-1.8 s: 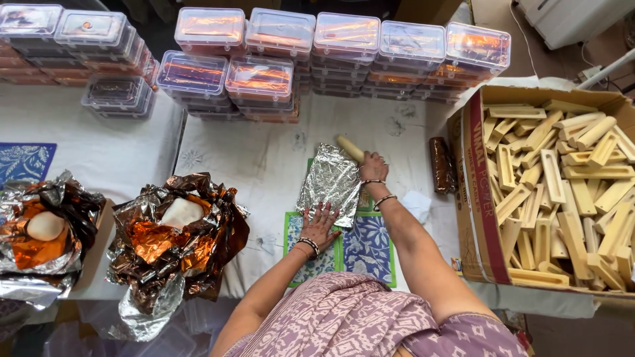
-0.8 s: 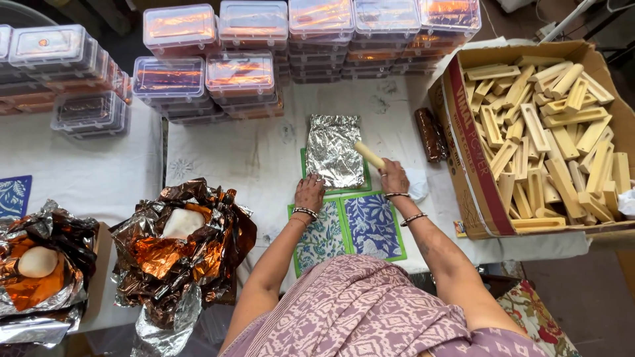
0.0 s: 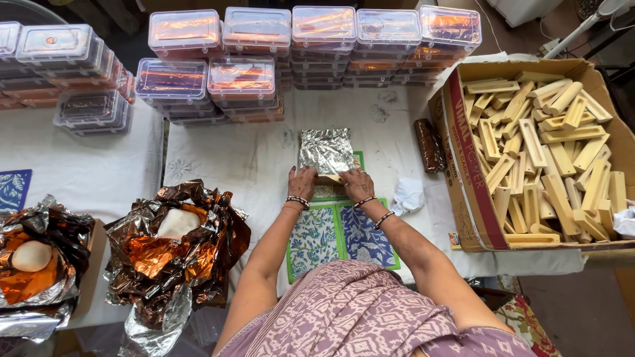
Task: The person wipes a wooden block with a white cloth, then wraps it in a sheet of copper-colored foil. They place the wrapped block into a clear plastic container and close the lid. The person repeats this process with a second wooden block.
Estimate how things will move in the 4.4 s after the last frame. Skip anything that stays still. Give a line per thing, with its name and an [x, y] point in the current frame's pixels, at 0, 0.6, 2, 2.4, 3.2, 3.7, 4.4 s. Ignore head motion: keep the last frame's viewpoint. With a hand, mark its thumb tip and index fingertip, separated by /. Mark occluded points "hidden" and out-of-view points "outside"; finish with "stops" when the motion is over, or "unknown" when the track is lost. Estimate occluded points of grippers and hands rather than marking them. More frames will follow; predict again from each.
copper and silver foil sheet (block wrapper): [325, 153] [322, 157] [318, 159] [318, 161] [321, 166] [323, 171] [322, 176]
left hand: [313, 177]/[316, 172] [317, 179]/[323, 174] [305, 181]/[312, 172] [306, 185]/[311, 172] [304, 183]/[312, 173] [307, 184]/[311, 177] [312, 191]/[311, 178]

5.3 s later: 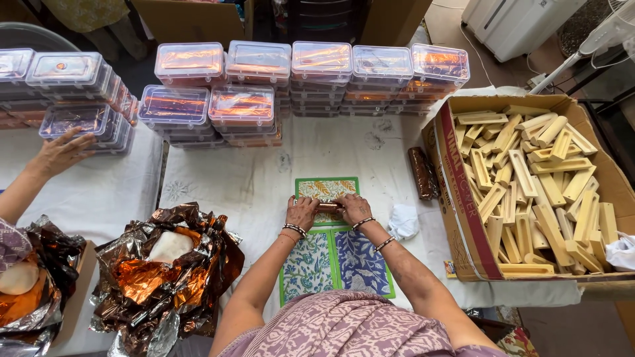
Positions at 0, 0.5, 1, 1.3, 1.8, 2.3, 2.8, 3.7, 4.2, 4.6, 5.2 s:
copper and silver foil sheet (block wrapper): [328, 206] [327, 205] [327, 206] [328, 209] [325, 192] [326, 209] [335, 218] [434, 158] [434, 161] [429, 170] [429, 170]
left hand: [316, 211]/[317, 202] [313, 210]/[317, 197] [314, 209]/[316, 200] [310, 197]/[300, 184] [325, 195]/[322, 181] [323, 198]/[320, 193] [316, 190]/[311, 188] [301, 218]/[301, 214] [304, 219]/[306, 214] [304, 219]/[305, 214] [299, 221]/[300, 217]
right hand: [340, 209]/[337, 199] [338, 211]/[338, 199] [341, 215]/[337, 201] [346, 219]/[342, 209] [342, 207]/[332, 199] [341, 231]/[337, 209] [351, 239]/[348, 222] [432, 181]/[442, 171] [432, 186]/[444, 176] [431, 199]/[440, 191] [379, 238]/[382, 223]

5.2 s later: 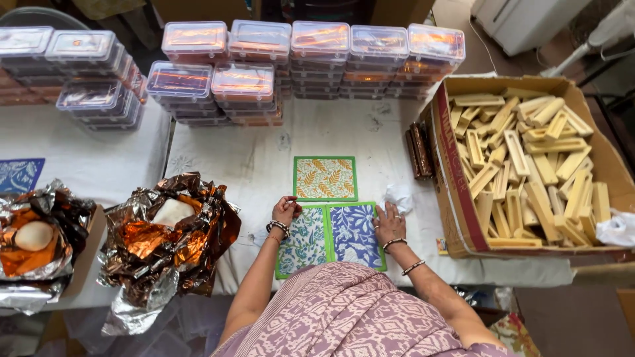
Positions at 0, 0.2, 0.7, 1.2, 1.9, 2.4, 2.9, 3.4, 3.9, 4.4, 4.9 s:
clear plastic container with hinged lid: hidden hidden hidden outside outside outside [270, 234] [350, 181] [363, 188] [352, 190] [346, 190]
left hand: [296, 201]/[297, 197] [296, 201]/[298, 198] [246, 246]/[244, 241] [209, 343]/[195, 352] [220, 355]/[206, 356] outside/[197, 342] [251, 243]/[239, 228] [317, 197]/[308, 176] [302, 183]/[320, 171] [329, 195]/[321, 168] [331, 205]/[322, 175]
right hand: [374, 219]/[377, 205] [375, 218]/[378, 203] [376, 224]/[375, 207] [376, 224]/[377, 207] [373, 224]/[374, 207] [373, 224]/[374, 207] [373, 220]/[376, 205] [373, 202]/[379, 180] [388, 199]/[403, 188] [347, 238]/[353, 224] [363, 218]/[360, 215]

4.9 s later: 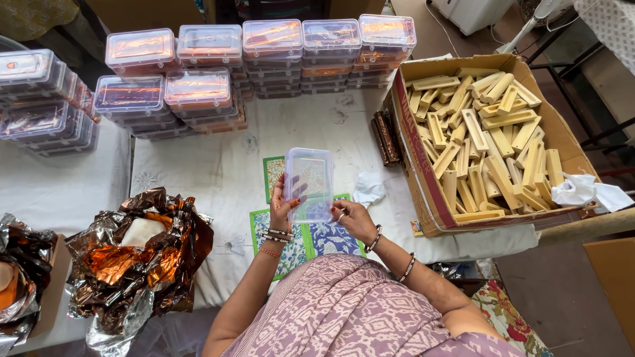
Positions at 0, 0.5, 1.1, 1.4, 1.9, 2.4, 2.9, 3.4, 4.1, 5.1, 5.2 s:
copper and silver foil sheet (block wrapper): [387, 137] [387, 137] [387, 137] [387, 137] [387, 137] [387, 137] [387, 137] [395, 133] [368, 143] [308, 166] [310, 165]
clear plastic container with hinged lid: [309, 185] [315, 193] [323, 202] [324, 205] [323, 202] [306, 177] [303, 182] stops
left hand: [297, 202]/[286, 173] [301, 204]/[293, 178] [308, 213]/[303, 184] [306, 206]/[299, 183] [315, 220]/[314, 205] [282, 155]/[286, 159] [269, 178]/[260, 170] [240, 207]/[237, 202] [276, 191]/[274, 183] [314, 169]/[314, 166] [314, 168]/[313, 166]
right hand: [331, 210]/[328, 208] [332, 220]/[339, 222] [349, 195]/[350, 201] [348, 198]/[351, 207] [351, 180]/[344, 188] [377, 184]/[371, 188] [395, 164]/[407, 149] [401, 155]/[404, 148] [383, 163]/[379, 161] [334, 192]/[338, 167] [336, 185]/[337, 166]

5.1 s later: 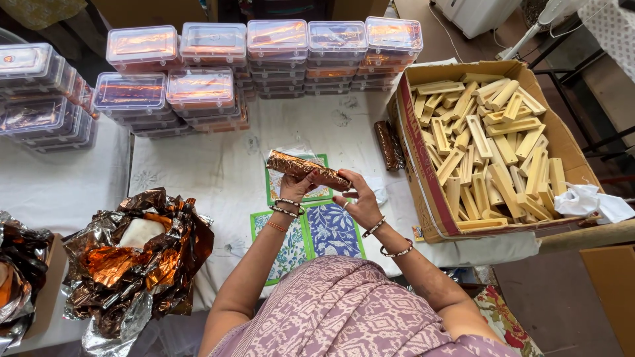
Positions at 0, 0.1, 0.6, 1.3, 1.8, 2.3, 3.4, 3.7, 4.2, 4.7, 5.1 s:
copper and silver foil sheet (block wrapper): [309, 171] [310, 170] [317, 176] [341, 168] [311, 195] [305, 200] [304, 199] [304, 202] stops
left hand: [314, 172]/[314, 169] [313, 172]/[313, 169] [301, 181]/[294, 152] [300, 199]/[293, 185] [291, 204]/[279, 191] [293, 212]/[281, 191] stops
right hand: [334, 198]/[339, 172] [336, 191]/[338, 171] [350, 184]/[344, 173] [361, 175]/[360, 165] [330, 192]/[326, 186] [324, 193]/[322, 190] [324, 192]/[321, 191] [328, 197]/[320, 193] [328, 201]/[321, 195] [327, 200]/[322, 196] [323, 203]/[317, 195]

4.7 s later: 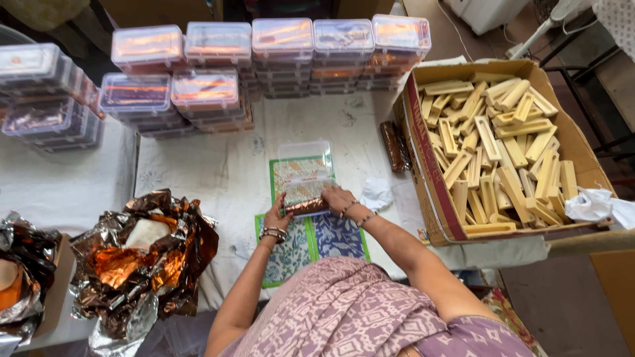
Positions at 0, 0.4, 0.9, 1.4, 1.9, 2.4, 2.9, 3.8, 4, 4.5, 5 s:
copper foil-wrapped block: [395, 147] [395, 147] [392, 141] [393, 145] [353, 145] [311, 173] [313, 180] [311, 181] [306, 178] [316, 179] [310, 192]
left hand: [295, 214]/[283, 189] [295, 214]/[283, 190] [289, 211]/[282, 194] [265, 212]/[257, 200] [307, 191]/[305, 178] [308, 179]/[308, 169] [312, 190]/[304, 162] [308, 187]/[307, 166] [303, 180]/[302, 167] [291, 180]/[286, 170] [293, 206]/[287, 194]
right hand: [329, 201]/[325, 197] [326, 204]/[320, 196] [387, 158]/[395, 151] [392, 161]/[399, 150] [362, 170]/[366, 156] [338, 195]/[331, 180] [330, 194]/[339, 168] [340, 188]/[336, 182] [331, 196]/[333, 177] [345, 177]/[340, 170] [333, 182]/[329, 179]

